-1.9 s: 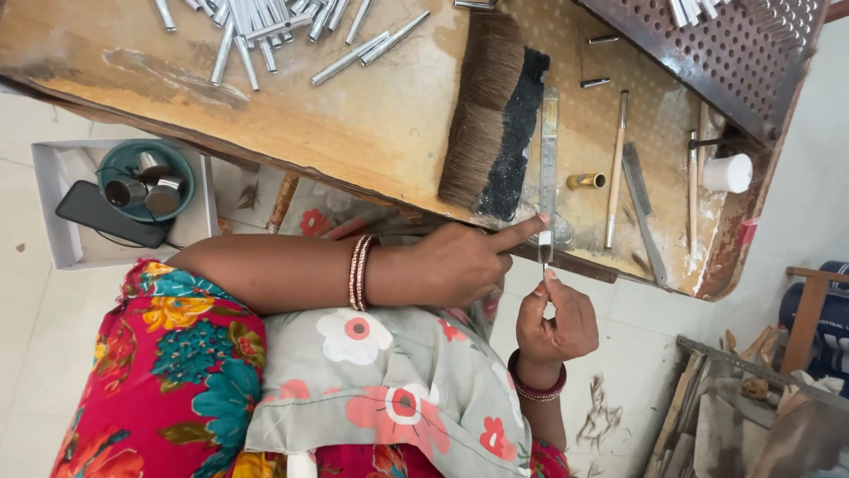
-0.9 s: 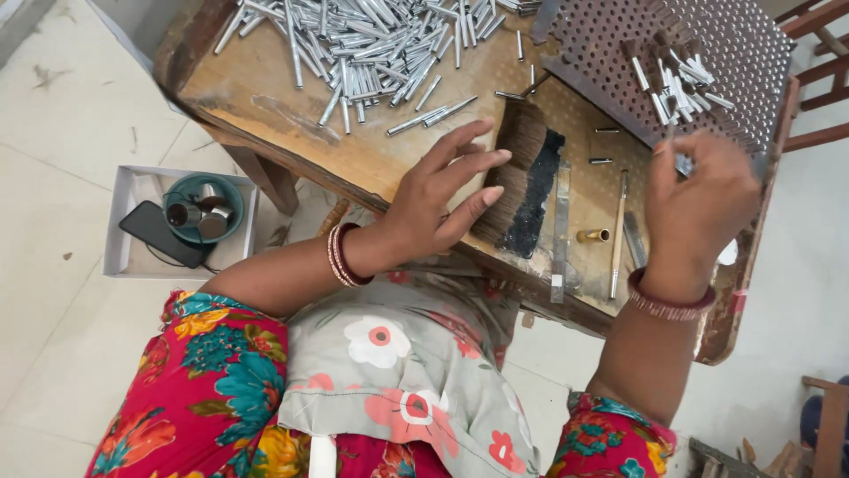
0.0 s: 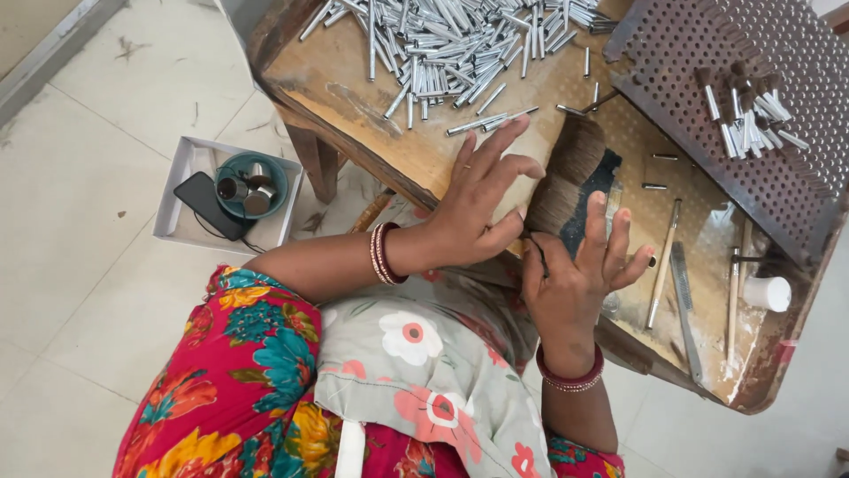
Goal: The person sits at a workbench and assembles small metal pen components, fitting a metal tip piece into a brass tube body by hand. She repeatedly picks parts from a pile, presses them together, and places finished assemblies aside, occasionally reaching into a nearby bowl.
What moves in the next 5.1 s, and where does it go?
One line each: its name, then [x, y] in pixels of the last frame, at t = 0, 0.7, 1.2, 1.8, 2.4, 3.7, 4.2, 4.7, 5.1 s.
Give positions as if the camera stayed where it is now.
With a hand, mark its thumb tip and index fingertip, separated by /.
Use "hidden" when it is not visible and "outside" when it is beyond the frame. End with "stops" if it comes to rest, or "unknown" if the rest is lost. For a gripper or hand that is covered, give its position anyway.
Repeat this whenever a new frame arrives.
brass tube: [652, 263] [652, 263] [652, 263] [652, 263] hidden [670, 261] [681, 259] [654, 255] [651, 264]
small tuft of brown bristles: hidden [551, 240] [580, 281] [669, 271] [666, 269] [654, 251] [662, 250] [654, 251] [666, 288]
left hand: [522, 209]/[532, 161] [528, 239]/[522, 232] [584, 274]/[568, 269] [599, 305]/[628, 244] [645, 263]/[713, 232] [571, 185]/[566, 170] [571, 190]/[566, 173] [565, 194]/[562, 177] [633, 268]/[645, 232]
right hand: [531, 239]/[536, 237] [559, 240]/[566, 241] [587, 276]/[598, 280] [685, 277]/[682, 276] [660, 269]/[665, 266] [630, 249]/[647, 252] [631, 244]/[648, 251] [659, 243]/[664, 243] [698, 300]/[682, 297]

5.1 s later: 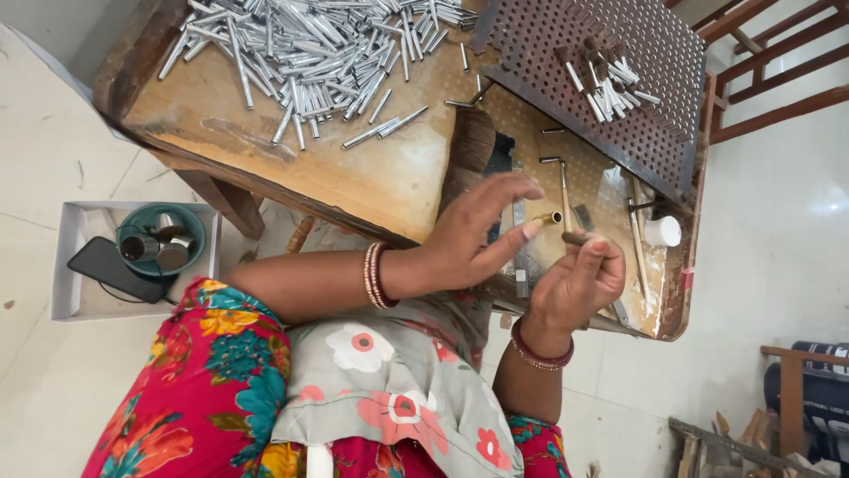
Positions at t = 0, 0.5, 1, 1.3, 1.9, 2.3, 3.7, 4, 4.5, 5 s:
thin wooden stick with metal tip: [566, 206] [566, 206] [566, 206] [566, 206] [566, 206] [566, 206] [566, 206] [566, 206] [568, 209] [506, 247]
silver metal ferrule: hidden hidden hidden hidden [530, 233] [519, 254] [513, 262] [516, 268] [489, 212] [475, 181]
small tuft of brown bristles: [574, 239] [559, 257] [553, 254] [570, 250] [549, 252] [539, 265] [535, 270] hidden hidden hidden
left hand: [532, 226]/[534, 191] [544, 250]/[538, 249] [517, 222]/[515, 211] [401, 52]/[403, 41] [523, 243]/[544, 230] [502, 252]/[511, 240] [504, 267]/[507, 258] [507, 274]/[511, 264] [492, 226]/[485, 223] [469, 185]/[477, 182]
right hand: [601, 243]/[590, 244] [571, 273]/[570, 251] [559, 257]/[563, 254] [582, 257]/[582, 253] [565, 262]/[561, 255] [561, 271]/[552, 261] [528, 310]/[558, 249] [515, 333]/[556, 253] [581, 220]/[590, 222] [524, 281]/[535, 277]

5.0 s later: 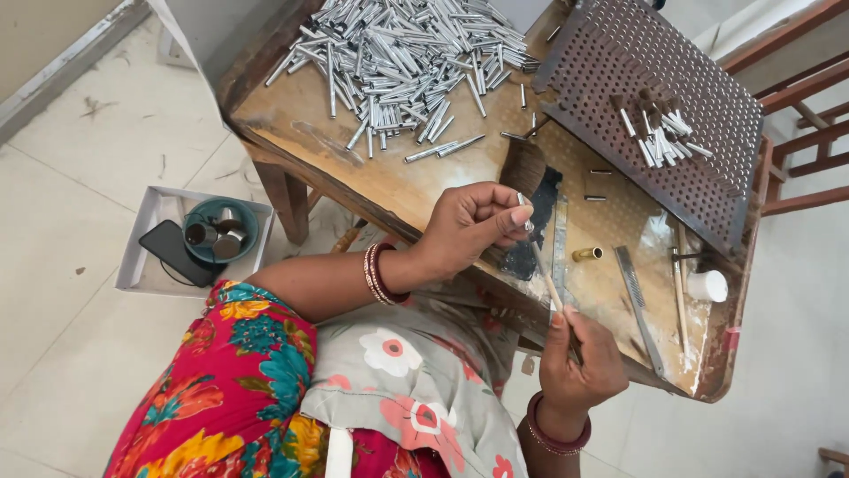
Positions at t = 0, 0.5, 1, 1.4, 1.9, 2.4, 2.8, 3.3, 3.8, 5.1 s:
thin wooden stick with metal tip: [547, 276] [558, 284] [615, 266] stops
silver metal ferrule: [524, 210] [524, 222] [548, 302] [538, 306] [532, 307] [543, 301] [549, 309] [557, 340] [554, 335] [526, 316]
small tuft of brown bristles: hidden hidden [547, 288] hidden hidden hidden hidden [557, 326] [553, 323] hidden
left hand: [518, 213]/[525, 211] [524, 235]/[517, 240] [546, 307]/[542, 294] [541, 284]/[539, 285] [539, 278]/[529, 285] [542, 305]/[530, 301] [546, 313]/[535, 308] [500, 362]/[501, 345] [501, 353]/[496, 333] [535, 293]/[527, 300]
right hand: [561, 311]/[572, 309] [572, 306]/[580, 303] [539, 309]/[547, 300] [534, 318]/[545, 307] [526, 321]/[533, 317] [535, 308]/[542, 305] [531, 340]/[542, 333] [559, 346]/[562, 339] [555, 344]/[559, 335] [521, 321]/[532, 321]

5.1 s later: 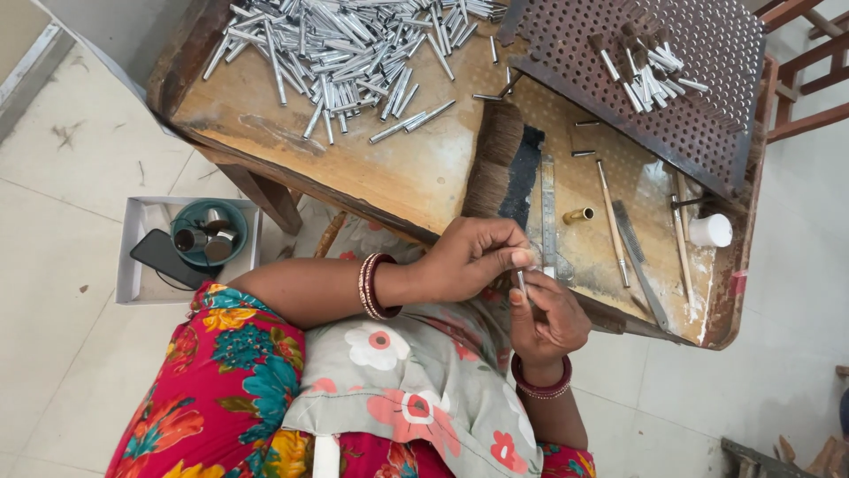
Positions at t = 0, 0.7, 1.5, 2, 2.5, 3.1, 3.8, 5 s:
silver metal ferrule: [520, 281] [553, 290] [557, 295] hidden hidden hidden hidden hidden
left hand: [526, 257]/[520, 264] [535, 297]/[543, 273] [512, 327]/[511, 311] [484, 167]/[483, 154] [486, 172]/[482, 161] [471, 157]/[469, 142] [472, 219]/[523, 87] [475, 207]/[490, 126]
right hand: [515, 287]/[527, 285] [548, 301]/[565, 299] [561, 302]/[566, 295] [712, 182]/[714, 165] [729, 226]/[725, 224] [705, 181]/[707, 185] [502, 183]/[509, 177] [592, 243]/[586, 170]

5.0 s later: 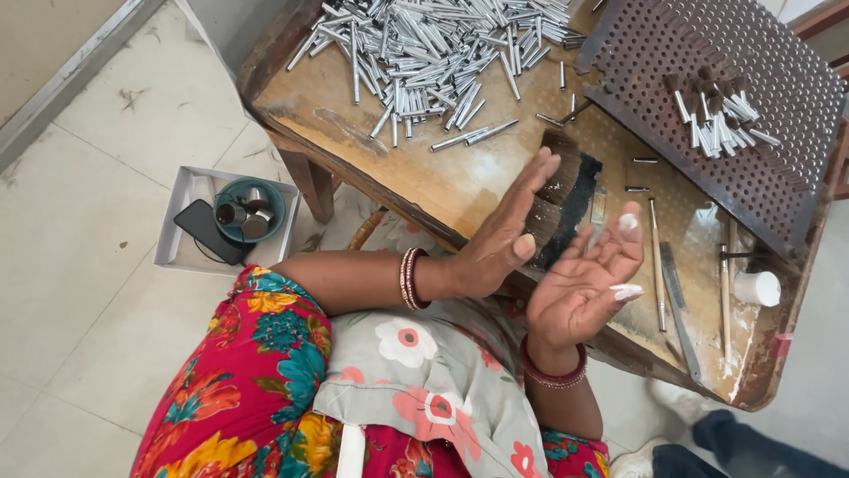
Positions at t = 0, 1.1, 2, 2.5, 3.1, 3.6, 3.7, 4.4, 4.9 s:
brass tube: [630, 248] [630, 248] [630, 248] hidden hidden [661, 230] [632, 234] [622, 257] [631, 264]
small tuft of brown bristles: hidden [530, 232] [581, 284] [644, 257] [655, 241] [664, 228] [637, 232] [622, 256] [632, 263]
left hand: [529, 242]/[552, 160] [517, 245]/[516, 234] [578, 271]/[563, 270] [632, 252]/[680, 206] [619, 261]/[681, 212] [578, 327]/[597, 310] [572, 320]/[591, 307] [560, 280]/[540, 267] [538, 193]/[530, 183]
right hand: [641, 295]/[643, 218] [537, 235]/[544, 235] [596, 283]/[598, 276] [655, 247]/[650, 251] [592, 287]/[656, 249] [640, 231]/[649, 219] [630, 235]/[633, 224] [599, 254]/[617, 255] [601, 255]/[624, 254]

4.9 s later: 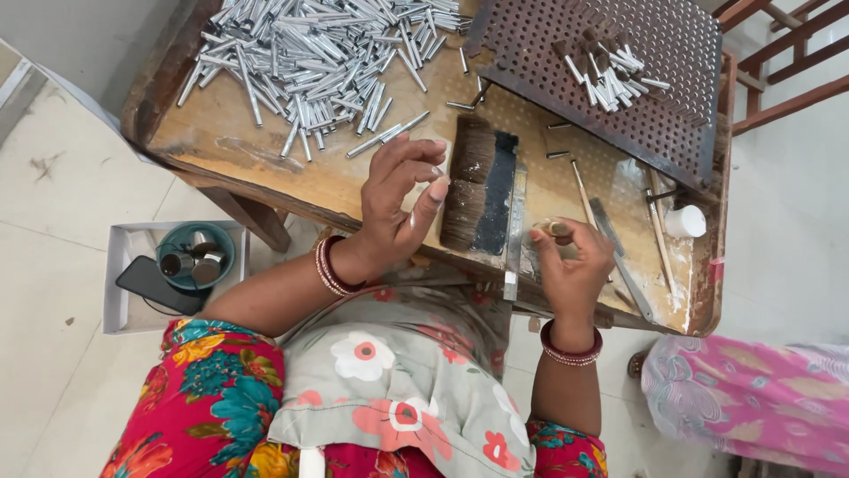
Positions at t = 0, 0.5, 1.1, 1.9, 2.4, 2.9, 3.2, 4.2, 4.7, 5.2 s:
brass tube: [557, 231] [551, 228] [534, 226] [527, 230] stops
small tuft of brown bristles: [560, 230] [553, 227] [548, 222] [549, 258] [519, 262] [575, 256] [572, 254] [539, 270] [530, 273] hidden
left hand: [445, 183]/[436, 175] [437, 169]/[432, 166] [438, 173]/[433, 168] [531, 253]/[528, 249] [518, 256]/[512, 257] [396, 59]/[399, 51] [405, 51]/[403, 44] [500, 265]/[519, 252] [499, 269]/[512, 257] [507, 275]/[505, 260]
right hand: [531, 228]/[551, 222] [525, 226]/[548, 229] [546, 216]/[557, 210] [571, 263]/[561, 257] [532, 258]/[536, 256] [585, 262]/[586, 257] [578, 257]/[581, 254] [550, 272]/[548, 264] [519, 276]/[536, 265] [523, 318]/[561, 256]

